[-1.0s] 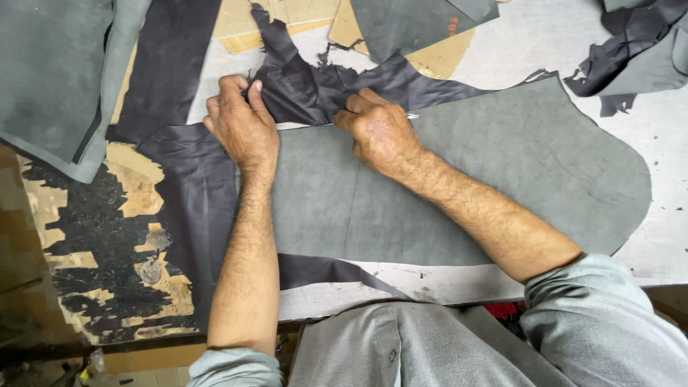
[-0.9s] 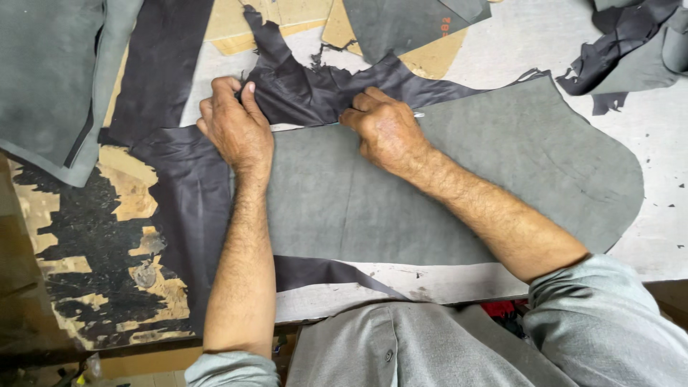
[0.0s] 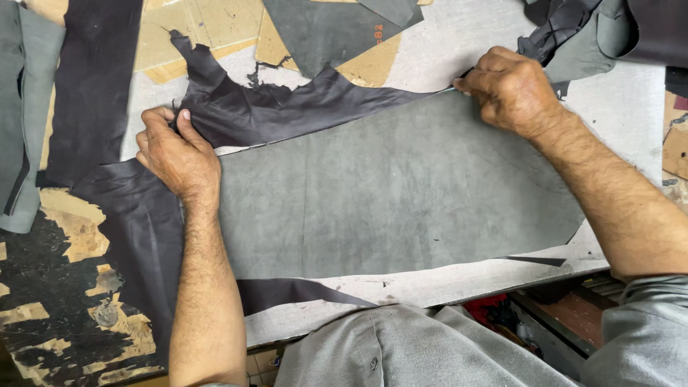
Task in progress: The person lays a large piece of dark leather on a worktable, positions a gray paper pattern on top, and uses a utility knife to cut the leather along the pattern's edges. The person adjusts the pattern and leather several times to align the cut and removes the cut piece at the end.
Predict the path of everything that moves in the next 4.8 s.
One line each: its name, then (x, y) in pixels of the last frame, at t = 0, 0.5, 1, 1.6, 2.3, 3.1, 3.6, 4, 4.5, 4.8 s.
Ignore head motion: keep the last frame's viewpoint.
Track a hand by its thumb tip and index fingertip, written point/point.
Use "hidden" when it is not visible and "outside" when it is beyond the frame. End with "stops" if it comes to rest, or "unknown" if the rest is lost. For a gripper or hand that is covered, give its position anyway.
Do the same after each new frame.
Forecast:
gray sleeve-shaped leather piece: (398, 188) (398, 188) (402, 179) (394, 181) (327, 194) (330, 202) (269, 241) (303, 235) (253, 266) (56, 294)
teal utility knife: hidden hidden (591, 164) (589, 173) (417, 175) (424, 182) (367, 207) (377, 201) (380, 280) (389, 191)
jagged dark leather offcut: (263, 111) (264, 110) (251, 109) (249, 114) (249, 114) (252, 122) (222, 133) (246, 110) (228, 123) (228, 123)
left hand: (186, 111)/(176, 117) (178, 111)/(166, 118) (164, 163)/(142, 165) (224, 255)/(203, 241) (247, 261)/(226, 248) (298, 319)/(313, 311) (158, 299)/(165, 280) (182, 239)/(175, 217) (316, 280)/(292, 231) (104, 286)/(75, 265)
right hand: (471, 87)/(465, 86) (558, 53)/(544, 52) (564, 170)/(608, 155) (540, 186)/(557, 166) (395, 195)/(409, 171) (398, 197)/(410, 176) (330, 222)/(346, 185) (348, 218)/(349, 193) (350, 287)/(342, 247) (370, 200)/(384, 186)

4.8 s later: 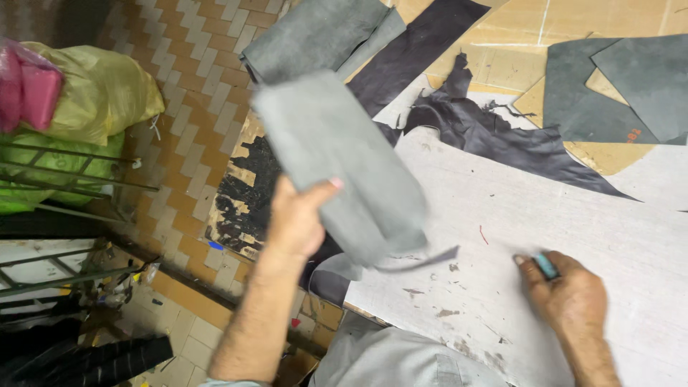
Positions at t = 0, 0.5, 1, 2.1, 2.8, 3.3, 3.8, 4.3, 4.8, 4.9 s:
gray sleeve-shaped leather piece: (339, 167) (312, 60) stops
teal utility knife: (545, 266) (519, 274) outside (681, 229) stops
jagged dark leather offcut: (489, 134) (489, 134) (491, 132) (498, 252) (494, 250) (480, 250) (497, 250) (504, 254) (498, 252) (495, 249)
small cardboard template with leather piece: (643, 84) (643, 84) (643, 84) (643, 84) (643, 84) (643, 84) (653, 79) (657, 90) (602, 139) (579, 132)
left hand: (335, 185)/(321, 162) (331, 97)/(344, 52) (425, 112)/(399, 93) (440, 232)/(422, 223) (425, 224)/(417, 214) (457, 274)/(453, 240) (477, 289)/(461, 231) (476, 289)/(461, 231) (474, 286)/(458, 230) (471, 284)/(457, 228)
right hand: (526, 261)/(544, 259) (513, 259)/(533, 269) (582, 190)/(617, 185) (540, 303)/(581, 274) (391, 318)/(429, 241) (461, 280)/(479, 217) (654, 116)/outside (686, 122)/outside (645, 152)/(627, 154) (631, 145)/(613, 146)

